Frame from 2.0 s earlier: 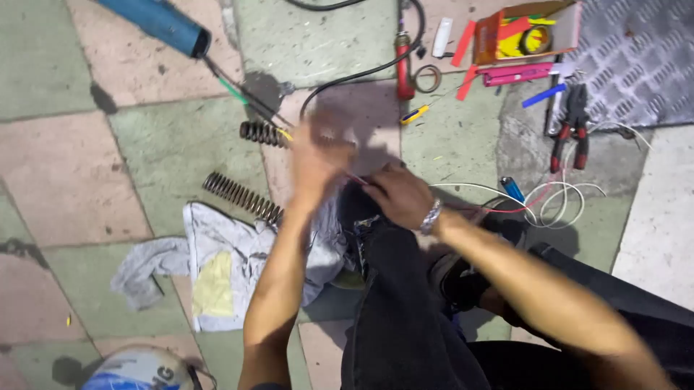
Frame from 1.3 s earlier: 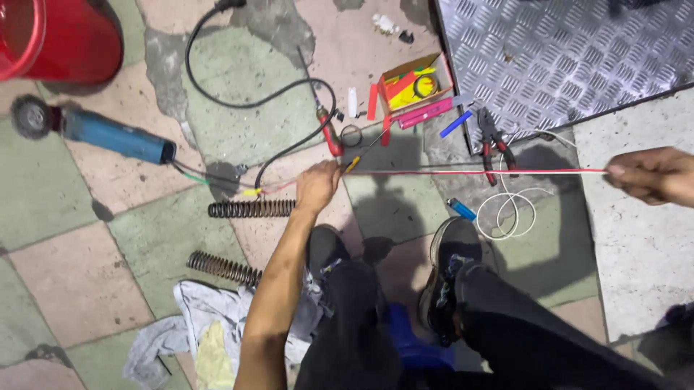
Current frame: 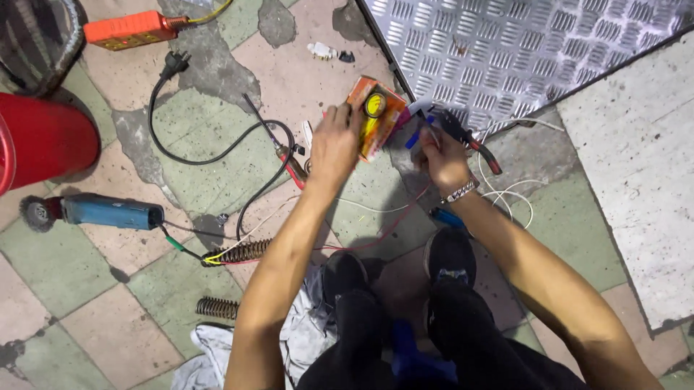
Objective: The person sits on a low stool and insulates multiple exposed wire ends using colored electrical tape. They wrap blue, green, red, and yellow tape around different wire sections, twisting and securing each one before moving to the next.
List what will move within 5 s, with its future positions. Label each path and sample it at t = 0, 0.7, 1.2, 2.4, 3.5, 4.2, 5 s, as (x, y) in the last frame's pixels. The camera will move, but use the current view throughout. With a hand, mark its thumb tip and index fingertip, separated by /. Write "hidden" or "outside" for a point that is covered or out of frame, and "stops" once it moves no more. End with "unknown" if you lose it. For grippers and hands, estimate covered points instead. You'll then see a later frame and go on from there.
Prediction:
red and white wire pair: (374, 222) (375, 234) (373, 232) (340, 265) (344, 264) stops
small orange cardboard box: (374, 115) (363, 183) (364, 178) (357, 178) stops
blue heat-shrink tube: (418, 133) (418, 133) (416, 126) (318, 231) (320, 234) (312, 232) (313, 232)
left hand: (358, 121)/(359, 119) (349, 197)/(352, 187) (355, 194)/(355, 183) (324, 232)/(326, 219) (337, 233)/(326, 220) (326, 228)/(318, 219) (327, 229)/(319, 219)
right hand: (422, 132)/(420, 136) (424, 145)/(433, 150) (411, 129)/(423, 132) (360, 228)/(363, 253) (363, 224)/(361, 243) (355, 243)/(344, 238) (357, 238)/(347, 242)

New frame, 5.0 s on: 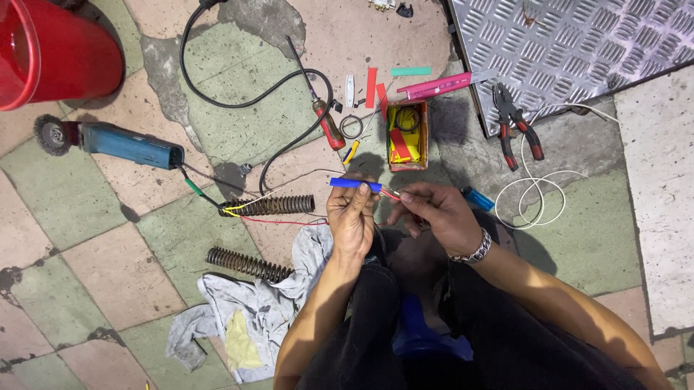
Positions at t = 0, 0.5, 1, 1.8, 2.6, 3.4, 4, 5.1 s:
left hand: (367, 185)/(360, 174) (374, 187)/(362, 175) (373, 186)/(360, 174) (372, 191)/(370, 174) (372, 190)/(363, 182) (384, 195)/(368, 188) (388, 196)/(375, 186) (383, 195)/(378, 190)
right hand: (403, 196)/(391, 199) (402, 200)/(395, 203) (401, 202)/(395, 202) (407, 191)/(398, 186) (407, 190)/(400, 191) (402, 191)/(393, 197) (412, 180)/(394, 172) (398, 184)/(389, 171)

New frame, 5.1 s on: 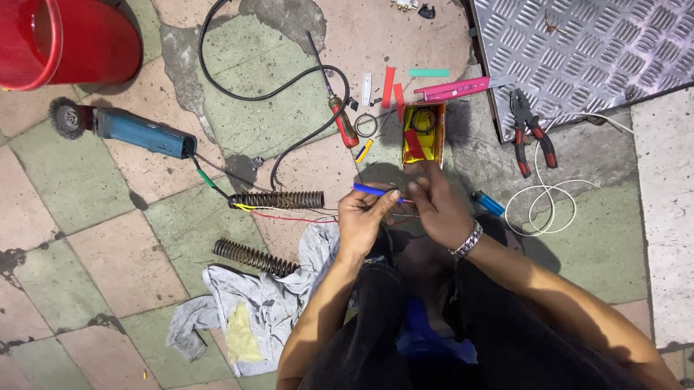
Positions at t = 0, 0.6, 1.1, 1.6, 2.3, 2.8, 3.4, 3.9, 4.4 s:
red and white wire pair: (390, 217) (332, 224) (404, 251) (428, 183) (351, 256) (342, 248) (346, 244) (351, 242) (366, 232)
blue heat-shrink tube: (375, 192) (389, 216) (402, 239) (268, 221) (272, 224) (255, 215) (249, 219) (229, 197) (217, 192)
black power cord with plug: (273, 92) (273, 92) (273, 92) (273, 92) (273, 92) (273, 92) (273, 92) (273, 92) (322, 127)
left hand: (397, 195)/(392, 189) (410, 213)/(403, 211) (415, 242)/(414, 228) (261, 222)/(263, 208) (277, 227)/(276, 216) (266, 209)/(268, 207) (256, 208)/(255, 213) (229, 187)/(236, 191) (284, 165)/(257, 163)
right hand: (413, 184)/(405, 172) (386, 200)/(387, 190) (458, 179)/(439, 178) (690, 104)/outside (313, 235)/(314, 239) (314, 236)/(327, 245) (318, 235)/(327, 242) (322, 241)/(328, 247) (335, 238)/(331, 220)

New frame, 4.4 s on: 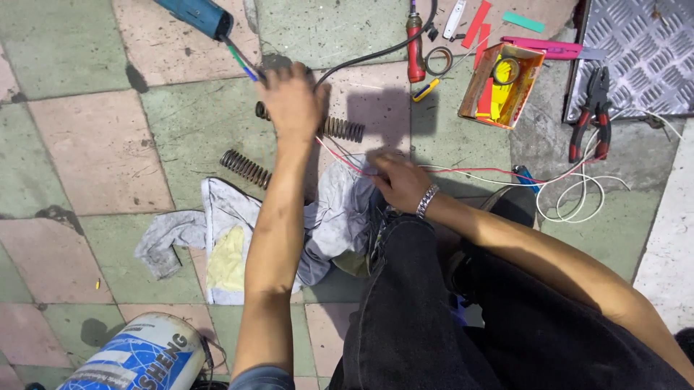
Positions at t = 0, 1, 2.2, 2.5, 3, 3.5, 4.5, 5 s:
red and white wire pair: (439, 169) (460, 153) stops
green heat-shrink tube: (523, 22) (523, 22) (457, 126) (424, 105) (444, 43) (460, 19) (392, 106) (402, 108)
red heat-shrink tube: (475, 24) (475, 24) (475, 24) (475, 24) (475, 24) (486, 25) (435, 77) (452, 79)
black power cord with plug: (396, 47) (448, 16) (483, 7) outside outside outside outside outside
left hand: (334, 82)/(303, 71) (506, 157)/(497, 154) (490, 142)/(488, 127) (456, 113)/(455, 99) (468, 43)/(470, 46) (481, 36)/(467, 32) (443, 96)/(442, 78) (468, 98)/(458, 76)
right hand: (373, 177)/(369, 158) (487, 168)/(474, 181) (496, 146)/(495, 150) (532, 125)/(511, 118) (598, 94)/(583, 72) (583, 81)/(560, 91) (511, 121)/(502, 158) (509, 118)/(510, 154)

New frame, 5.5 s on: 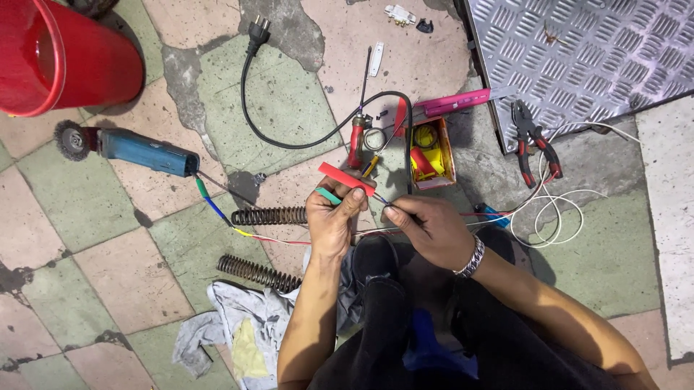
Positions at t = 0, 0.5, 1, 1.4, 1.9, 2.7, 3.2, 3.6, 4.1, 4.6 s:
green heat-shrink tube: (329, 196) (353, 208) (324, 210) (332, 237) (324, 209) (321, 212) (323, 196) (325, 184) (328, 185) (331, 186)
red heat-shrink tube: (347, 179) (375, 193) (347, 198) (325, 221) (322, 195) (334, 206) (292, 187) (341, 179) (371, 160) (407, 136)
black power cord with plug: (336, 129) (334, 127) (333, 136) (324, 149) (325, 150) (328, 154) (327, 164) (303, 170) (325, 166) (337, 152)
left hand: (363, 191)/(357, 178) (391, 213)/(381, 194) (368, 222)/(358, 206) (351, 210)/(341, 211) (358, 209)/(349, 205) (348, 199)/(344, 200) (298, 176)/(292, 183) (352, 175)/(345, 180) (400, 194)/(393, 192) (321, 178)/(330, 179)
right hand: (393, 203)/(399, 229) (393, 218)/(382, 181) (374, 220)/(372, 214) (366, 206)/(374, 218) (362, 209)/(372, 217) (363, 215)/(369, 217) (358, 204)/(360, 210) (370, 181)/(366, 193) (374, 161)/(356, 176) (395, 184)/(377, 167)

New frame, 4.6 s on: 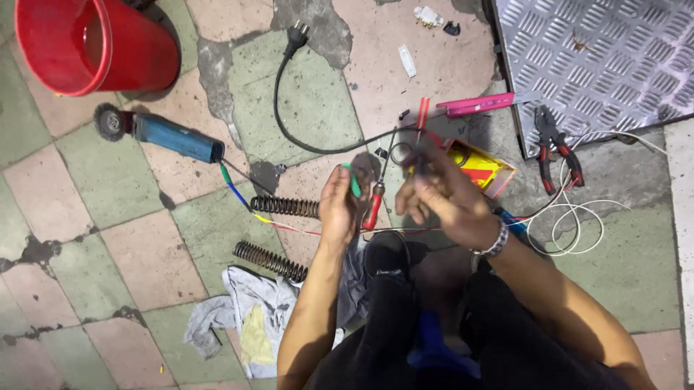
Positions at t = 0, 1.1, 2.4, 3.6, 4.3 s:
green heat-shrink tube: (352, 180) (333, 177) (353, 184) (357, 185) (338, 185)
black power cord with plug: (363, 143) (364, 137) (367, 135) (364, 127) (368, 137)
left hand: (343, 171)/(352, 173) (337, 183)/(346, 176) (364, 190)/(366, 181) (376, 194)/(372, 185) (355, 195)/(351, 187)
right hand: (417, 177)/(401, 161) (384, 194)/(392, 221) (383, 203)/(394, 238) (383, 205)/(382, 203) (388, 199)/(385, 201)

